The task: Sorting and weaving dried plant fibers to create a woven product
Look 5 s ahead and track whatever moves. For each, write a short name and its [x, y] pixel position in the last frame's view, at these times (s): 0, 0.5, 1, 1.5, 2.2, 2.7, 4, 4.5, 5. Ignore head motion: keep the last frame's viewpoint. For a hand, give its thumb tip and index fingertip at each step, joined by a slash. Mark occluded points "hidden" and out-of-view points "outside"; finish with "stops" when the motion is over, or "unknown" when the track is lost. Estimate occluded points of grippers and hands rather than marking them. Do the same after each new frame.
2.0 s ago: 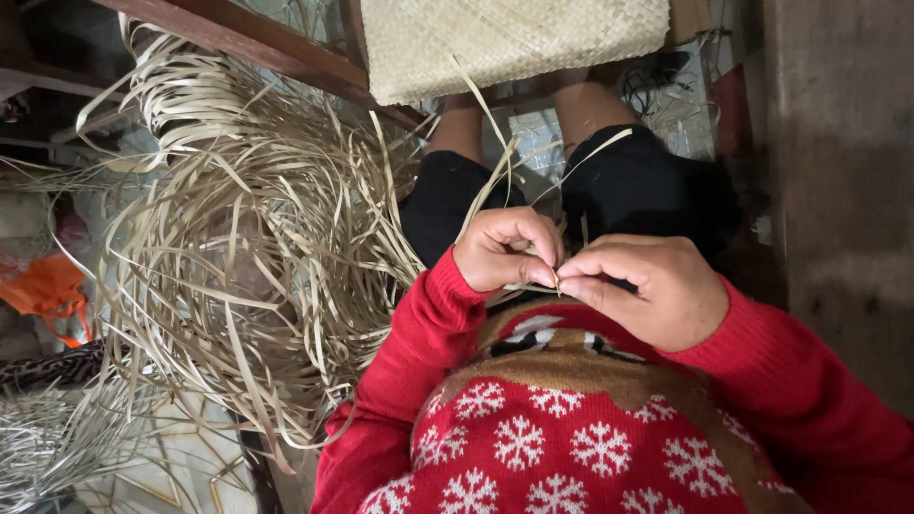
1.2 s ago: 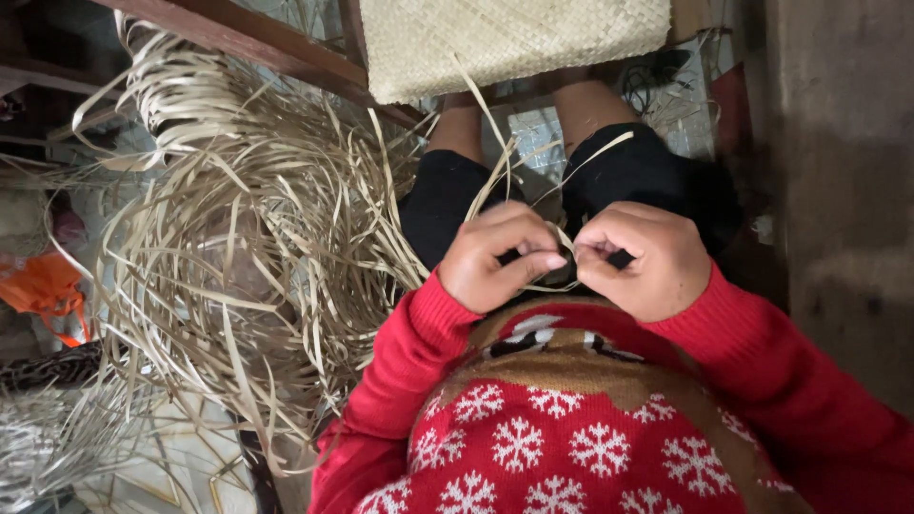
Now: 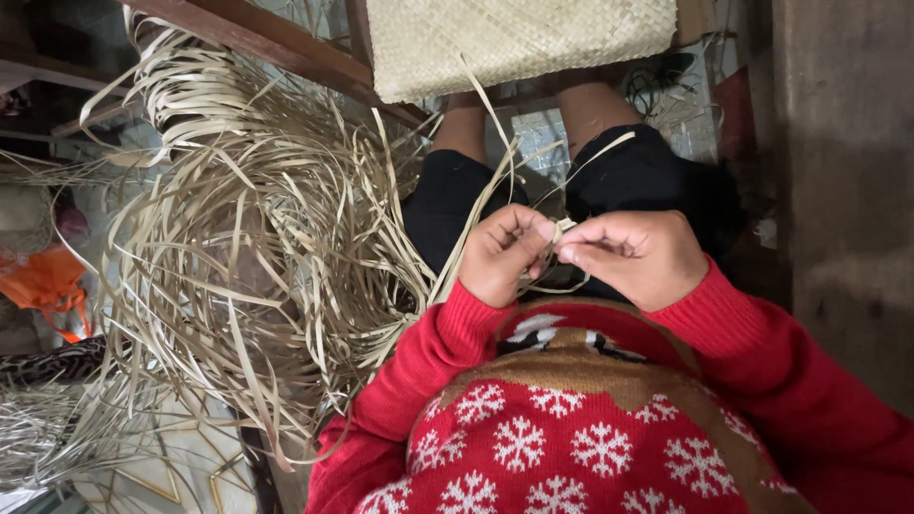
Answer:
split dried leaf strip: [557, 236] [561, 231] [563, 231] [562, 232] [573, 246] [560, 241] [492, 248] [473, 230] [415, 231]
left hand: [551, 229]/[550, 233] [553, 228]/[553, 235] [560, 233]/[562, 235] [557, 232]/[558, 236] [563, 243]/[569, 243] [551, 255]/[549, 261] [485, 228]/[510, 190] [460, 214]/[482, 174] [359, 189]/[394, 175]
right hand: [570, 251]/[560, 240] [574, 246]/[565, 238] [573, 245]/[567, 244] [575, 241]/[571, 240] [576, 234]/[578, 227] [585, 216]/[579, 217] [513, 241]/[513, 249] [493, 240]/[492, 261] [498, 282]/[501, 296]

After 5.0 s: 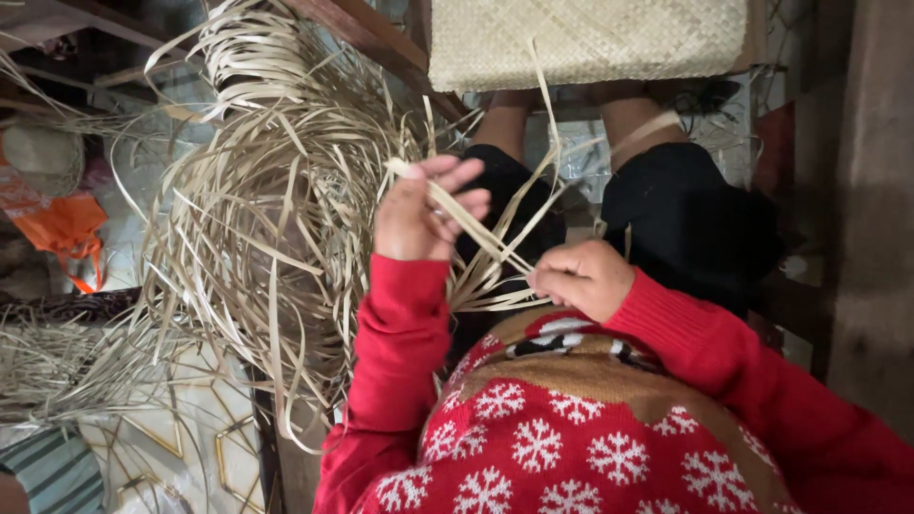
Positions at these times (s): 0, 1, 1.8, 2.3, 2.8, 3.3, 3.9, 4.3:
split dried leaf strip: [464, 218] [569, 202] [449, 171] [473, 184] [445, 93] stops
split dried leaf strip: hidden hidden [568, 268] [565, 241] [579, 220] [604, 246] [619, 243] [620, 240]
left hand: [413, 171]/[449, 162] [545, 193]/[569, 158] [456, 189]/[469, 181] [537, 240]/[540, 214] [571, 203]/[576, 178] [613, 234]/[616, 228] [632, 240]/[630, 214] [612, 199]/[610, 205]
right hand: [534, 280]/[534, 295] [575, 211]/[572, 224] [604, 253]/[611, 251] [606, 222]/[602, 196] [572, 243]/[567, 231] [621, 216]/[632, 200] [660, 209]/[659, 194] [653, 224]/[667, 202]

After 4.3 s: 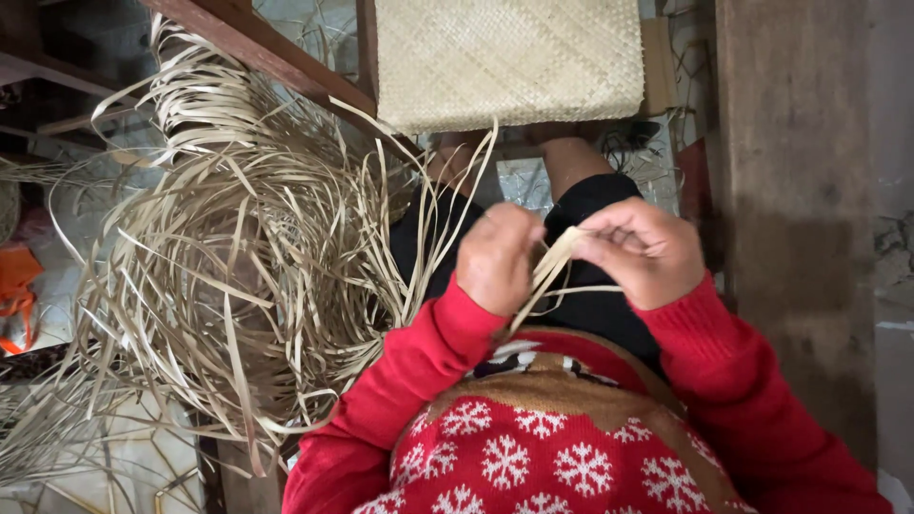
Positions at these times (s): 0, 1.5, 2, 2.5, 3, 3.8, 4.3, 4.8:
split dried leaf strip: [551, 263] [555, 242] [551, 240] [545, 248] [535, 268] [509, 267] [546, 341] [548, 260]
left hand: [542, 226]/[542, 232] [558, 247]/[552, 250] [540, 239]/[537, 243] [542, 256]/[529, 260] [540, 299]/[539, 298] [448, 335]/[443, 286] [464, 306]/[439, 317] [554, 270]/[555, 246]
right hand: [577, 246]/[586, 227] [569, 235]/[564, 246] [563, 232]/[557, 239] [561, 257]/[565, 262] [553, 234]/[548, 228] [594, 217]/[583, 211] [566, 294]/[569, 296] [571, 245]/[573, 241]

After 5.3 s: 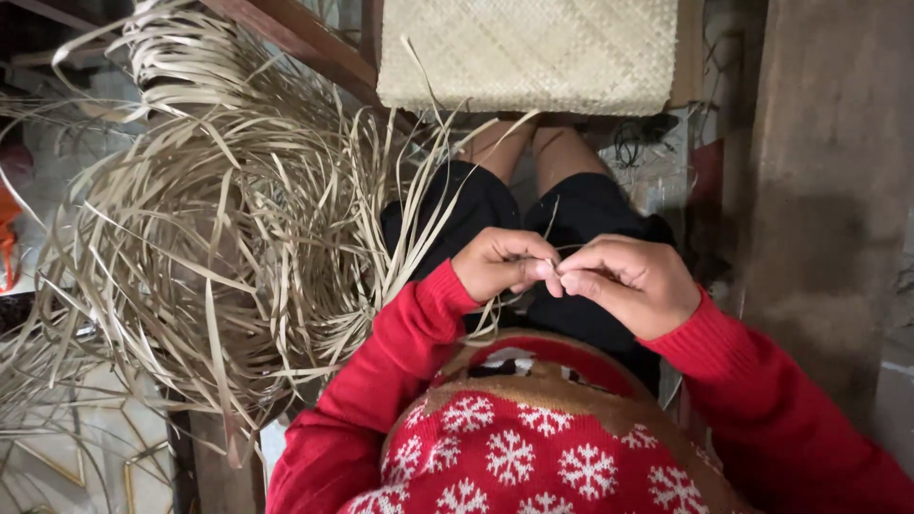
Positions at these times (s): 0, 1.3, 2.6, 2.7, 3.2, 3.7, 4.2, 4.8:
split dried leaf strip: [554, 268] [556, 283] [553, 291] [553, 291] [552, 295] stops
left hand: [553, 269]/[562, 271] [557, 289]/[562, 279] [555, 299]/[561, 289] [556, 300]/[562, 290] [553, 304]/[559, 294] [553, 313]/[560, 303] [558, 301]/[563, 301] [553, 301]/[555, 299]
right hand: [567, 278]/[562, 276] [567, 294]/[567, 295] [564, 294]/[563, 304] [564, 294]/[562, 299] [560, 294]/[560, 305] [560, 301]/[561, 312] [567, 296]/[565, 306] [560, 296]/[560, 302]

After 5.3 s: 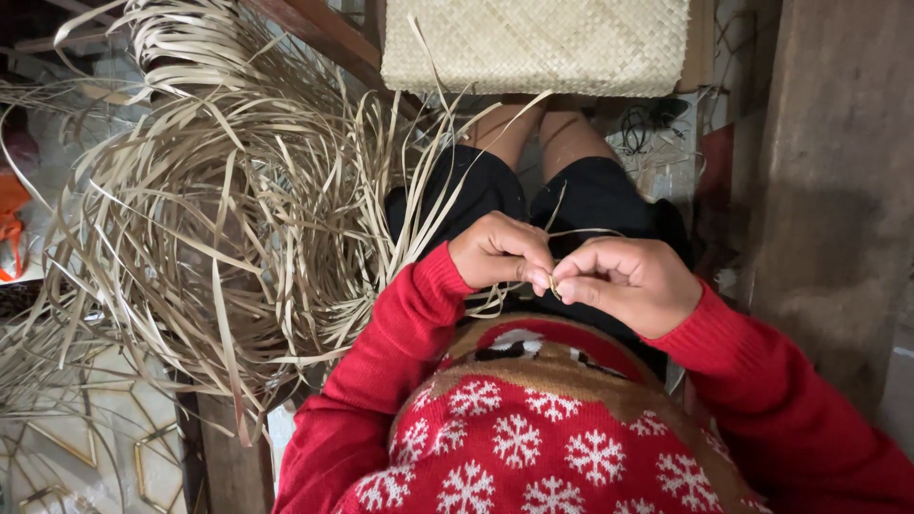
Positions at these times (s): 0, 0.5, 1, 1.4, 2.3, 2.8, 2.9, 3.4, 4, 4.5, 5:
split dried leaf strip: [553, 284] [557, 282] [547, 271] [544, 271] [546, 269] [545, 271] [543, 240] [550, 228] [549, 233] [539, 250] [504, 245]
left hand: [552, 283]/[551, 286] [556, 283]/[557, 283] [549, 285]/[554, 270] [552, 290]/[555, 275] [556, 283]/[554, 268] [554, 287]/[555, 271] [555, 267]/[552, 210] [551, 251]/[558, 241] [545, 254]/[554, 248] [539, 246]/[543, 255] [465, 205]/[476, 228]
right hand: [561, 287]/[563, 290] [567, 276]/[566, 276] [564, 287]/[559, 283] [559, 291]/[557, 290] [560, 285]/[561, 283] [556, 287]/[557, 288] [570, 271]/[566, 273] [563, 250]/[562, 248] [554, 255]/[565, 247] [549, 259]/[552, 267] [529, 261]/[543, 279]

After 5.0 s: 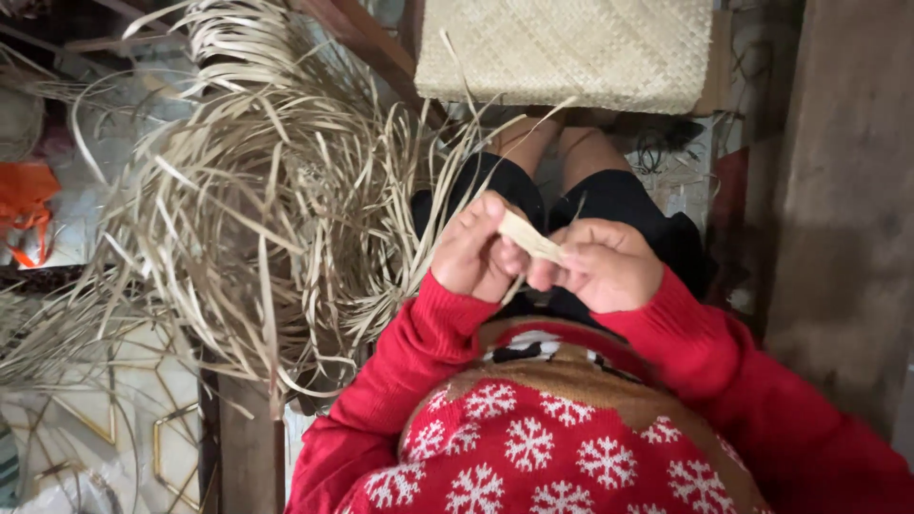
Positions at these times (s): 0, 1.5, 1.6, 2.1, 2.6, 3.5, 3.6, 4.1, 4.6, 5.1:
split dried leaf strip: [531, 240] [413, 229] [413, 230] [338, 210] [403, 204] [495, 226] [498, 236] [517, 244] hidden hidden
thin dried leaf strip: hidden hidden hidden hidden hidden [540, 224] [546, 205] [527, 167] [576, 252] [523, 251]
left hand: [496, 201]/[506, 223] [361, 180]/[380, 177] [360, 181]/[378, 179] [273, 174]/[293, 167] [387, 180]/[391, 182] [509, 222]/[493, 238] [511, 247]/[499, 261] [513, 351]/[541, 323] [518, 242]/[530, 222] [425, 213]/[420, 201]
right hand: [555, 255]/[567, 274] [484, 294]/[493, 312] [492, 290]/[497, 306] [539, 285]/[549, 286] [677, 214]/[705, 186] [511, 265]/[508, 250] [516, 237]/[519, 227] [498, 201]/[497, 203] [578, 248]/[597, 239] [571, 218]/[564, 206]

